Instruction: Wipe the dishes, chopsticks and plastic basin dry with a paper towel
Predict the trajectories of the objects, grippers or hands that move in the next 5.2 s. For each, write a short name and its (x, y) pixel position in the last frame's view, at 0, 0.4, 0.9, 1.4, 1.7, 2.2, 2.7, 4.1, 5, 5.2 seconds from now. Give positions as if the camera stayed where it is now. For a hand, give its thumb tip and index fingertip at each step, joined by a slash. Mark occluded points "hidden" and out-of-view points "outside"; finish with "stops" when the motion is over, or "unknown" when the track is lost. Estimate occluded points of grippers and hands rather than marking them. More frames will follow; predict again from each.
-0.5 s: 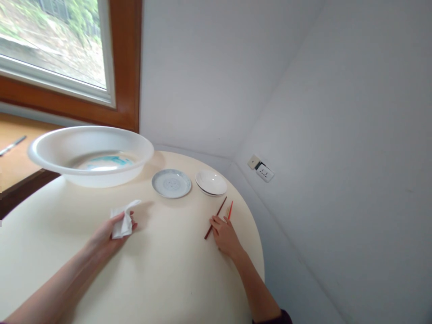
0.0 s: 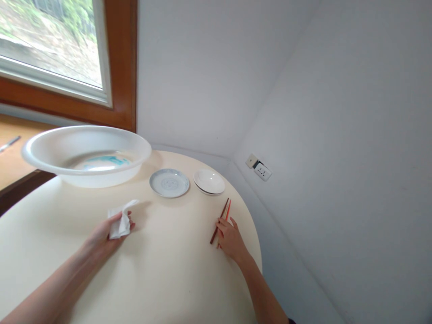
white paper towel: hidden hidden (126, 218) (117, 217) (130, 220) (138, 214) (184, 192) (168, 242) (170, 221) (169, 239)
blue-gray patterned plate: (169, 183) (169, 183) (170, 185) (165, 221) (163, 228) (163, 228) (163, 228) (163, 230) stops
right hand: (220, 229)/(214, 225) (194, 216)/(187, 206) (169, 213)/(167, 199) (167, 256)/(158, 241) (142, 264)/(130, 241) (142, 232)/(134, 218) (182, 205)/(177, 195) (180, 243)/(175, 246) (178, 217)/(173, 216) (178, 241)/(172, 237)

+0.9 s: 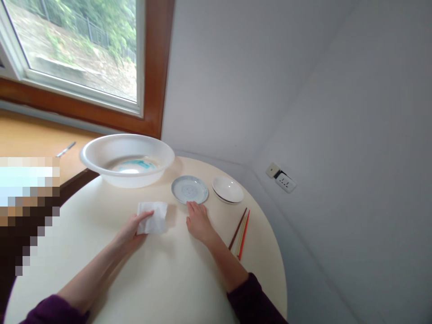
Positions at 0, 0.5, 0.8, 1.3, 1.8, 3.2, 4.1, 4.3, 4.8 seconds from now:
white paper towel: (152, 218) (145, 216) (156, 220) (163, 215) (205, 198) (187, 246) (188, 225) (188, 243) (163, 225)
blue-gray patterned plate: (190, 190) (186, 224) (184, 231) (184, 231) (184, 231) (182, 234) stops
left hand: (155, 214)/(155, 211) (145, 209)/(143, 209) (155, 213)/(155, 211) (155, 214)/(163, 211) (159, 214)/(160, 216) (159, 225)/(164, 222) stops
right hand: (188, 218)/(186, 203) (187, 259)/(179, 244) (166, 263)/(157, 240) (166, 233)/(159, 218) (203, 211)/(198, 200) (198, 248)/(194, 251) (196, 222)/(192, 220) (196, 246)/(191, 241) (168, 226)/(166, 222)

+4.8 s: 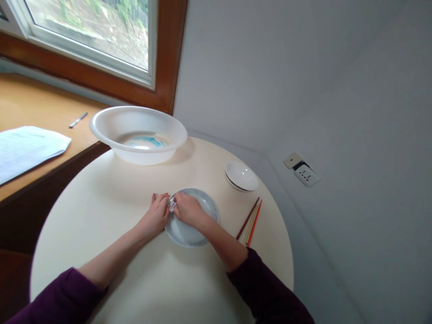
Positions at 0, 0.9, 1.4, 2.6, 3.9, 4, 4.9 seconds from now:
white paper towel: (173, 204) (171, 231) (192, 185) (192, 186) (192, 190) (184, 190) (197, 191)
blue-gray patterned plate: (192, 217) (194, 214) (192, 219) (190, 217) (190, 228) (182, 228) (168, 197)
left hand: (168, 205)/(175, 203) (170, 204)/(177, 200) (173, 203)/(180, 200) (170, 201)/(176, 194) (168, 198)/(178, 207) (167, 197)/(175, 206) (148, 189)/(149, 190)
right hand: (177, 206)/(176, 202) (175, 235)/(175, 235) (199, 192)/(193, 188) (192, 189)/(193, 193) (194, 192)/(199, 200) (188, 192)/(193, 200) (193, 192)/(188, 194)

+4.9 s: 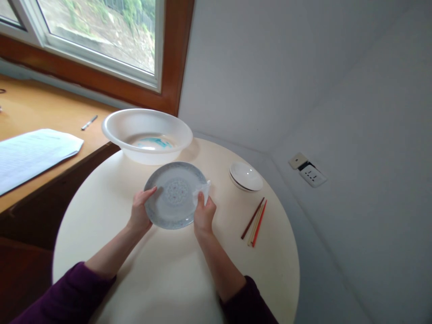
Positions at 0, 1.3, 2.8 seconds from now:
white paper towel: (203, 191) (200, 189) (196, 204)
blue-gray patterned plate: (176, 195) (174, 192) (166, 194)
left hand: (157, 187)/(157, 188) (158, 189)/(158, 187) (167, 187)/(176, 187)
right hand: (200, 192)/(194, 193) (200, 186)/(194, 191) (196, 208)/(188, 189)

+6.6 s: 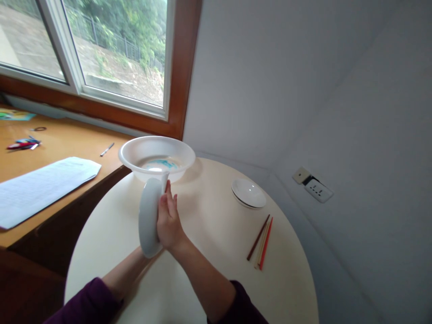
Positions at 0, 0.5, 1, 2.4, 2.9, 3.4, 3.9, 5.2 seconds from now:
white paper towel: (165, 184) (171, 203) (182, 210) (195, 248) (217, 225) hidden hidden (209, 236)
blue-gray patterned plate: hidden hidden (170, 212) (182, 212) (179, 211) (179, 216) (178, 210) (190, 204)
right hand: (161, 193)/(167, 180) (169, 209)/(163, 201) (175, 212)/(170, 198) (192, 232)/(196, 247) (217, 218)/(216, 220) (188, 199)/(183, 198) (182, 213)/(174, 208) (206, 221)/(205, 227)

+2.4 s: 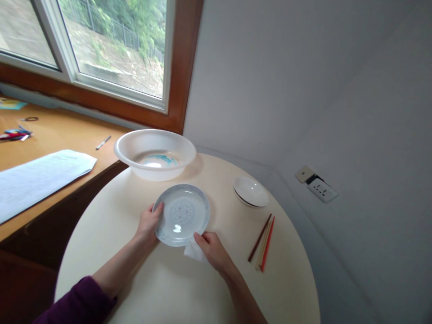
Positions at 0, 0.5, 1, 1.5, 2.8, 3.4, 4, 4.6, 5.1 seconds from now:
white paper towel: (194, 249) (218, 225) hidden hidden (209, 236) (211, 203) (212, 199) (211, 200) (215, 198)
blue-gray patterned plate: (181, 214) (178, 211) (177, 218) (177, 211) (190, 205) (210, 180) (212, 178) (210, 179) (208, 181)
left hand: (164, 204)/(166, 205) (166, 206)/(170, 206) (173, 208)/(176, 211) (166, 204)/(170, 205) (157, 196)/(169, 198) (168, 199)/(174, 204) (175, 204)/(172, 211) (175, 205)/(172, 213) (178, 207)/(174, 214)
right hand: (191, 232)/(196, 248) (218, 218)/(217, 219) (188, 198)/(182, 197) (181, 213)/(172, 206) (206, 220)/(205, 226) (214, 195)/(210, 195) (214, 192)/(212, 193) (213, 192)/(208, 194) unknown

